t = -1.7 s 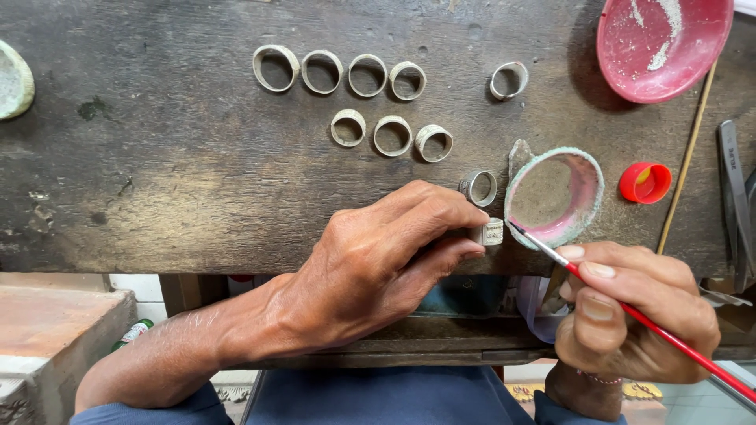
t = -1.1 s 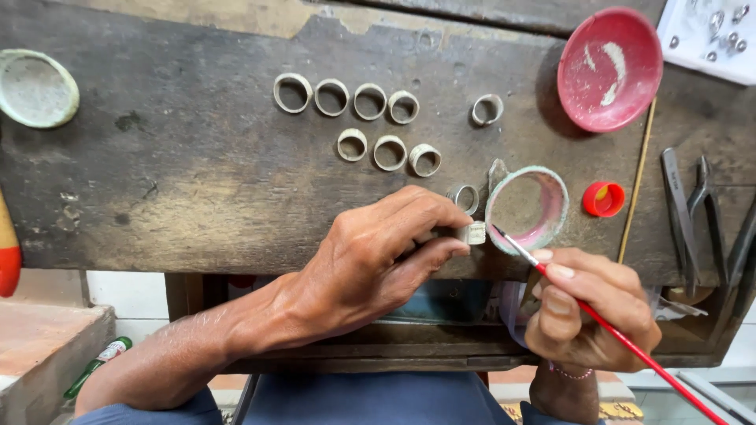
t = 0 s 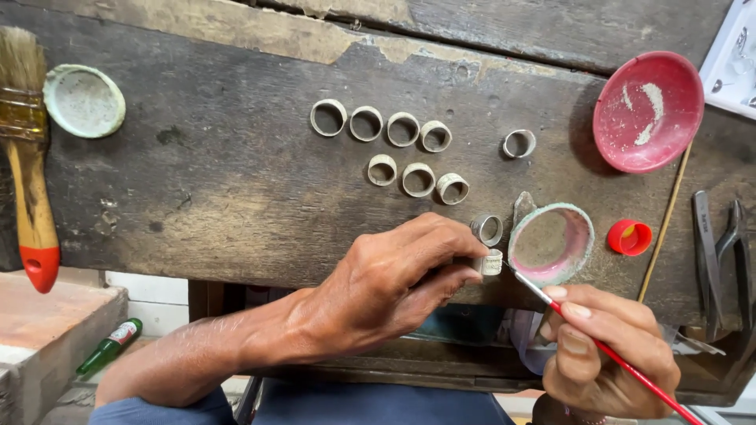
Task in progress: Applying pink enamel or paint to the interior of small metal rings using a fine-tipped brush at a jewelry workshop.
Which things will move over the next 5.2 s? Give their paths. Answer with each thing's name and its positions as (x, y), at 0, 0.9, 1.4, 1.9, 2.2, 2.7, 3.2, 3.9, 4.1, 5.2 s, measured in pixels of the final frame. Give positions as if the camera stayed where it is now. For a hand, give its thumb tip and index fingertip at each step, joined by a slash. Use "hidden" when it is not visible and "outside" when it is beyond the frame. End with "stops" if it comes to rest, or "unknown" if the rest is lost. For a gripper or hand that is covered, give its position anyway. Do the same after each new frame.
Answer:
red fine-tipped paintbrush: (608, 353) (609, 351) (607, 352) (650, 325) (640, 320) (638, 316) (640, 320) (621, 354) stops
right hand: (577, 321)/(576, 316) (575, 322)/(573, 315) (576, 327)/(573, 316) (617, 292)/(618, 288) (600, 284)/(597, 278) (594, 278)/(593, 273) (615, 302)/(614, 294) (584, 318)/(582, 311) stops

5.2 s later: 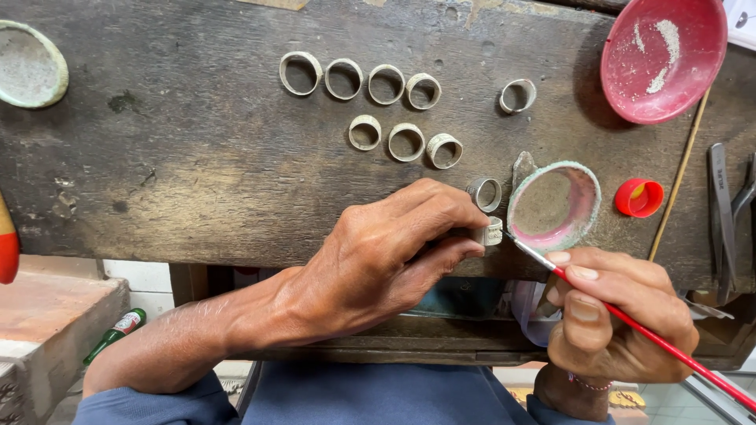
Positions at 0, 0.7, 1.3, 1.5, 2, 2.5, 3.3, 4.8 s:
red fine-tipped paintbrush: (628, 321) (629, 322) (626, 320) (627, 320) (630, 320) (629, 318) (649, 296) (637, 289)
right hand: (589, 285)/(584, 278) (591, 290)/(582, 279) (588, 288)/(583, 281) (591, 292)/(584, 280) (595, 292)/(590, 282) (594, 288)/(590, 279) (625, 265)/(620, 262) (599, 254)/(598, 250)

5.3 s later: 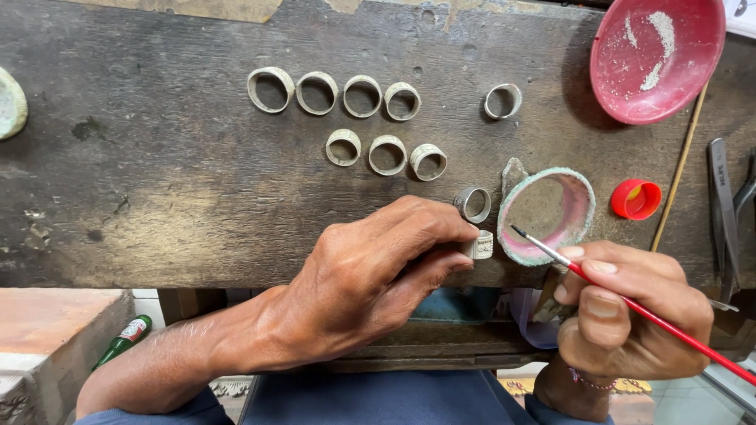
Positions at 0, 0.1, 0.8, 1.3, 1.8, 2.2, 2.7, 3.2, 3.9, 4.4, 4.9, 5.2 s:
red fine-tipped paintbrush: (633, 306) (632, 310) (619, 341) (618, 344) (618, 344) (618, 345) (620, 344) (622, 343) (622, 342) (623, 342) (620, 343) (617, 345)
right hand: (607, 278)/(608, 273) (604, 287)/(608, 280) (584, 311)/(585, 300) (583, 313)/(579, 300) (589, 316)/(582, 302) (590, 315)/(580, 301) (599, 326)/(598, 312) (592, 317)/(594, 308) (594, 316)/(594, 305) (594, 312)/(593, 304) (594, 316)/(591, 304) (586, 318)/(583, 302)

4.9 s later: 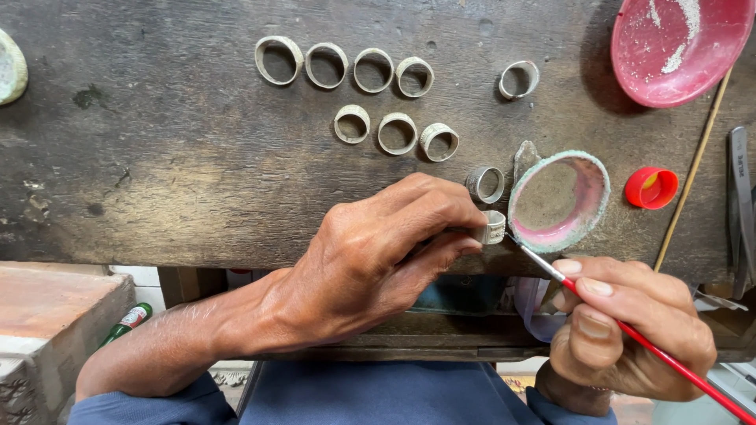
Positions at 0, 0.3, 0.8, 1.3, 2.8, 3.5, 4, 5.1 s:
red fine-tipped paintbrush: (630, 332) (626, 334) (619, 331) (623, 332) (647, 291) (639, 334) (633, 331) (632, 331)
right hand: (603, 304)/(600, 293) (595, 306)/(591, 290) (588, 304)/(589, 291) (588, 300)/(587, 286) (612, 254)/(608, 249) (593, 300)/(594, 287) (585, 295)/(582, 281) (589, 297)/(583, 283)

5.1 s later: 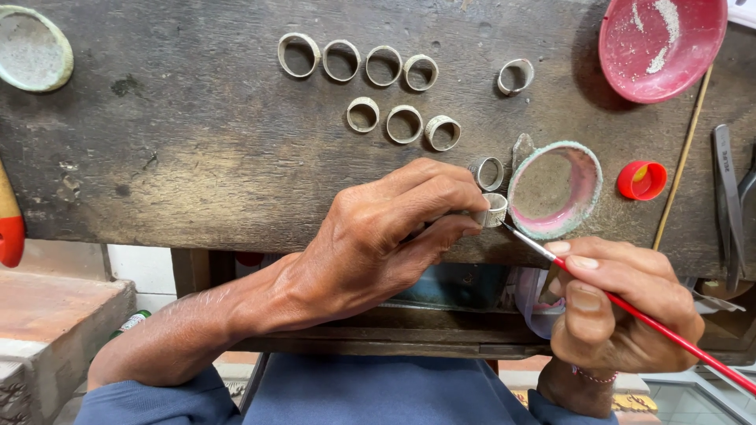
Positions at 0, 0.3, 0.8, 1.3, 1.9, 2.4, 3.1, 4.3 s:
red fine-tipped paintbrush: (627, 307) (635, 303) (654, 260) (648, 261) (656, 265) (636, 305) (632, 305) (625, 305)
right hand: (586, 276)/(580, 265) (602, 272)/(590, 260) (610, 231)/(611, 222) (605, 233)/(605, 222) (626, 246)/(622, 238) (596, 271)/(589, 261) (586, 269)/(580, 258) (582, 272)/(574, 258)

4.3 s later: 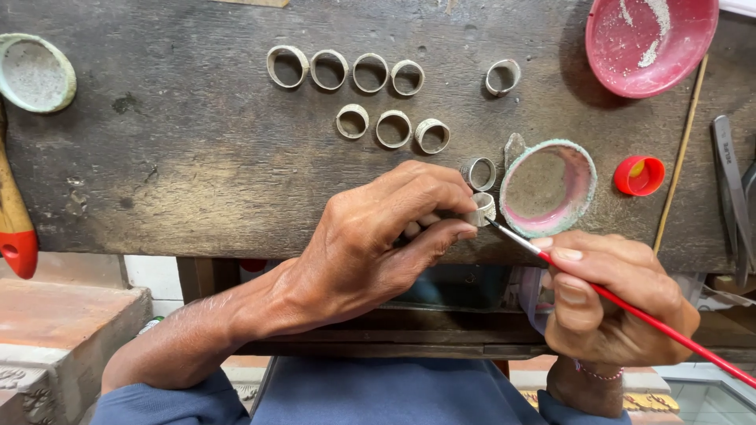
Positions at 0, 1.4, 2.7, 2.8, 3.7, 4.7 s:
pale patterned metal ring: (481, 209) (496, 203) (489, 211) stops
red fine-tipped paintbrush: (620, 303) (649, 271) (637, 283) (629, 296) (622, 295) (644, 264)
left hand: (470, 228)/(466, 216) (483, 226)/(481, 205) (473, 228)/(474, 207) stops
right hand: (576, 270)/(569, 257) (599, 226)/(596, 221) (609, 263)/(605, 252) (595, 271)/(590, 262) (581, 263)/(577, 256) (608, 235)/(615, 229)

